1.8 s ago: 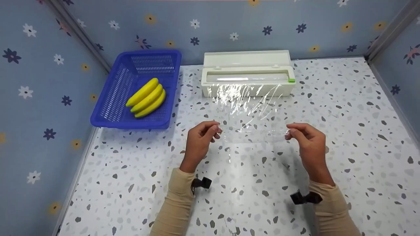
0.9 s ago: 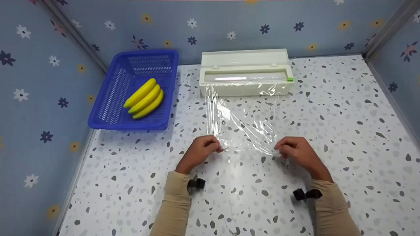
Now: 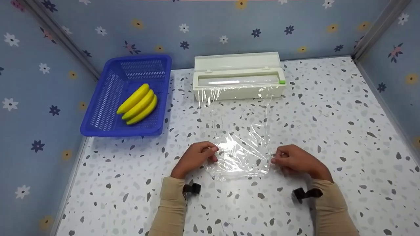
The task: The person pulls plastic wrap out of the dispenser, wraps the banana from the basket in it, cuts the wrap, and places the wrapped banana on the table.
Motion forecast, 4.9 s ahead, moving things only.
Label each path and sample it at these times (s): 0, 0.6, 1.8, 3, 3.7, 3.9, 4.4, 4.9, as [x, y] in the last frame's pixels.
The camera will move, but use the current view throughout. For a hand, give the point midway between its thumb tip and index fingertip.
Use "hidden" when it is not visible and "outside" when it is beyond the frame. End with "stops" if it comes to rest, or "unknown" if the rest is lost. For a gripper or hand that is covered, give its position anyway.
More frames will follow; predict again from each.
left hand: [213, 147] [204, 138] [187, 104] [198, 106] [198, 105] [197, 106] [198, 107] [200, 111]
right hand: [270, 158] [271, 134] [271, 100] [270, 94] [268, 96] [269, 98] [269, 101] [268, 103]

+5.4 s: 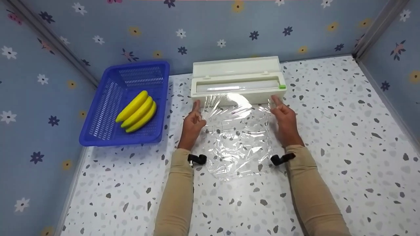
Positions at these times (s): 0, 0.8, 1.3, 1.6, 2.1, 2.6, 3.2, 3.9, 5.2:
left hand: [199, 118] [196, 109] [201, 108] [200, 109] [202, 111] [201, 111] [201, 118] [201, 130] [202, 139]
right hand: [267, 108] [268, 109] [264, 105] [264, 105] [264, 105] [265, 106] [267, 118] [270, 126] [264, 138]

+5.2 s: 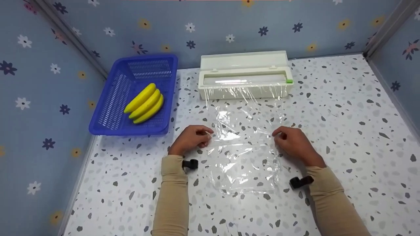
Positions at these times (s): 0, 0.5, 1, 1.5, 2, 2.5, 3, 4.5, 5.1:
left hand: [207, 133] [206, 138] [206, 136] [205, 130] [203, 125] [203, 119] [190, 119] [147, 101] [146, 100]

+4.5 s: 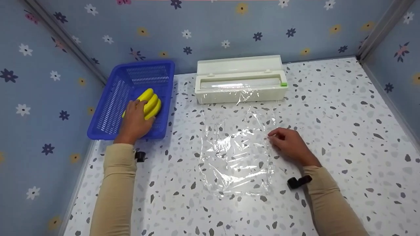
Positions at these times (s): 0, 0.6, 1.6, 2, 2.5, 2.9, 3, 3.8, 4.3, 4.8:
bunch of yellow bananas: [143, 108] [143, 108] [145, 114] [145, 114] [144, 114] [147, 108] [148, 107] [149, 101] [148, 99] [146, 96]

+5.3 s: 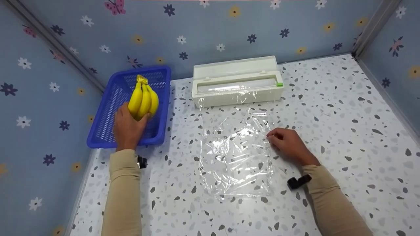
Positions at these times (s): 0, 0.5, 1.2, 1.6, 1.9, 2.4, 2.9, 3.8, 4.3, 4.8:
bunch of yellow bananas: [143, 100] [139, 98] [150, 97] [161, 98] [166, 97] [180, 100] [199, 104] [229, 122] [235, 130] [237, 132]
left hand: [135, 106] [130, 104] [140, 102] [150, 101] [156, 100] [170, 102] [190, 105] [221, 120] [228, 126] [233, 127]

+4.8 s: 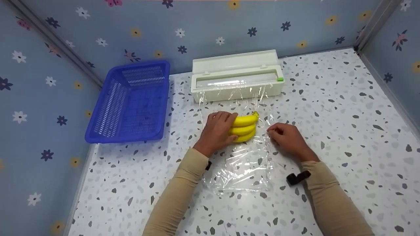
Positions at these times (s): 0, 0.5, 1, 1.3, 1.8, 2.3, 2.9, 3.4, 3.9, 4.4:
clear plastic wrap sheet: [236, 141] [236, 141] [236, 141] [236, 141] [236, 141] [236, 141] [236, 141] [236, 138] [236, 126] [237, 126]
bunch of yellow bananas: [237, 128] [239, 130] [240, 134] [241, 136] stops
left hand: [232, 122] [235, 125] [237, 128] [236, 129] [211, 128] [214, 150] [213, 167] [213, 174] [214, 176] [215, 173]
right hand: [263, 129] [263, 129] [263, 129] [263, 129] [264, 133] [257, 153] [256, 173] [261, 174] [262, 149] [267, 140]

